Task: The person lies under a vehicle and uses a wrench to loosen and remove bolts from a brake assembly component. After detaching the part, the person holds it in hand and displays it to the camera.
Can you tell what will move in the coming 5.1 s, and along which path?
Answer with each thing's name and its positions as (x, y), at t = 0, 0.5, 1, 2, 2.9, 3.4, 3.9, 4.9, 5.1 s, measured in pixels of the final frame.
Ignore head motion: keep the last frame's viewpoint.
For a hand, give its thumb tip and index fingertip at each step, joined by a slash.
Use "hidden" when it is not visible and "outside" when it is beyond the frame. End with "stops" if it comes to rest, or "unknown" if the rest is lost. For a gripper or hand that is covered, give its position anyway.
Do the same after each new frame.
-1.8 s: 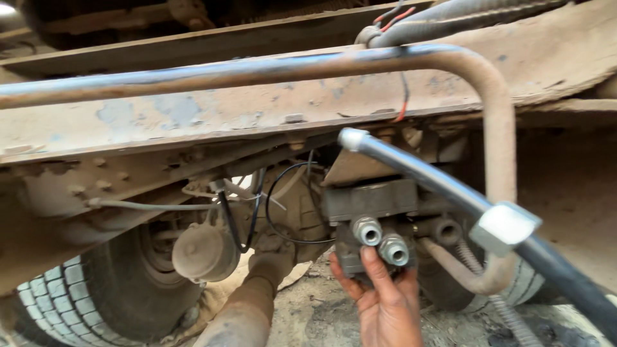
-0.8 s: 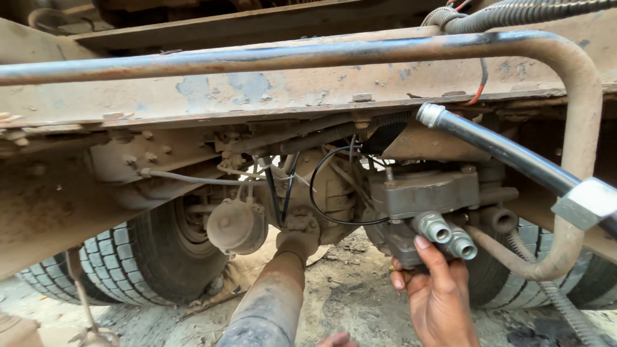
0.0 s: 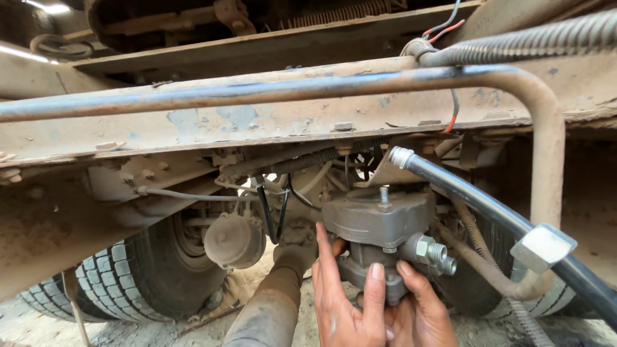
grey metal brake valve with threaded fittings: (378, 241) (379, 241) (368, 237) (412, 253) (372, 239) (387, 247) (384, 242) (370, 225) (369, 228)
left hand: (376, 272)/(315, 231) (384, 280)/(322, 238) (408, 282)/(309, 235) (428, 306)/(364, 275) (410, 275)/(314, 220) (285, 227)/(283, 218) (286, 227)/(285, 217) (276, 220)/(287, 224) (316, 236)/(305, 229)
right hand: (404, 269)/(380, 249) (408, 261)/(387, 248) (412, 271)/(368, 259) (490, 303)/(446, 263) (414, 284)/(394, 264) (420, 323)/(404, 283) (424, 288)/(378, 260) (396, 272)/(349, 248) (393, 264)/(345, 238)

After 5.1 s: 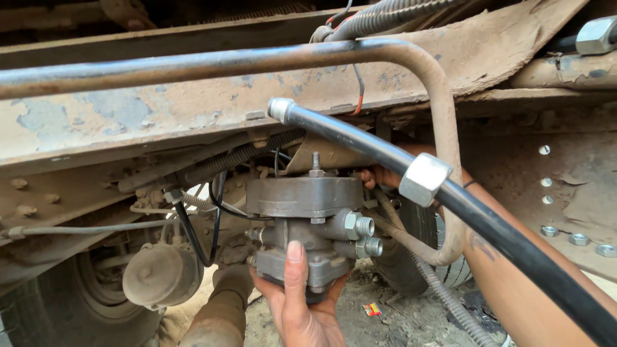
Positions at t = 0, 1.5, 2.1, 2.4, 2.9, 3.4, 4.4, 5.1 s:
grey metal brake valve with threaded fittings: (307, 229) (313, 227) (314, 225) (316, 223) (312, 226) (311, 227) (313, 224) (305, 298)
left hand: (250, 247)/(240, 243) (210, 252)/(227, 234) (266, 254)/(250, 254) (264, 250)/(245, 244) (260, 244)/(242, 243) (297, 247)/(271, 245) (303, 246)/(269, 247) (228, 264)/(233, 270)
right hand: (333, 260)/(283, 243) (383, 163)/(371, 161) (388, 165)/(372, 158) (388, 162)/(371, 153) (397, 165)/(378, 154) (415, 157)/(390, 153) (389, 143)/(378, 144) (521, 235)/(519, 212)

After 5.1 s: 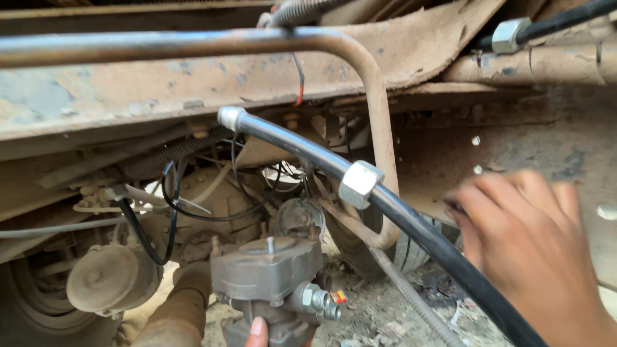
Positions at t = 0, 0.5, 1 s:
grey metal brake valve with threaded fittings: (268, 291) (280, 301) outside
left hand: (186, 262)/(193, 268) (175, 246)/(187, 244) outside
right hand: (456, 218)/(455, 197) (461, 208)/(457, 195) outside

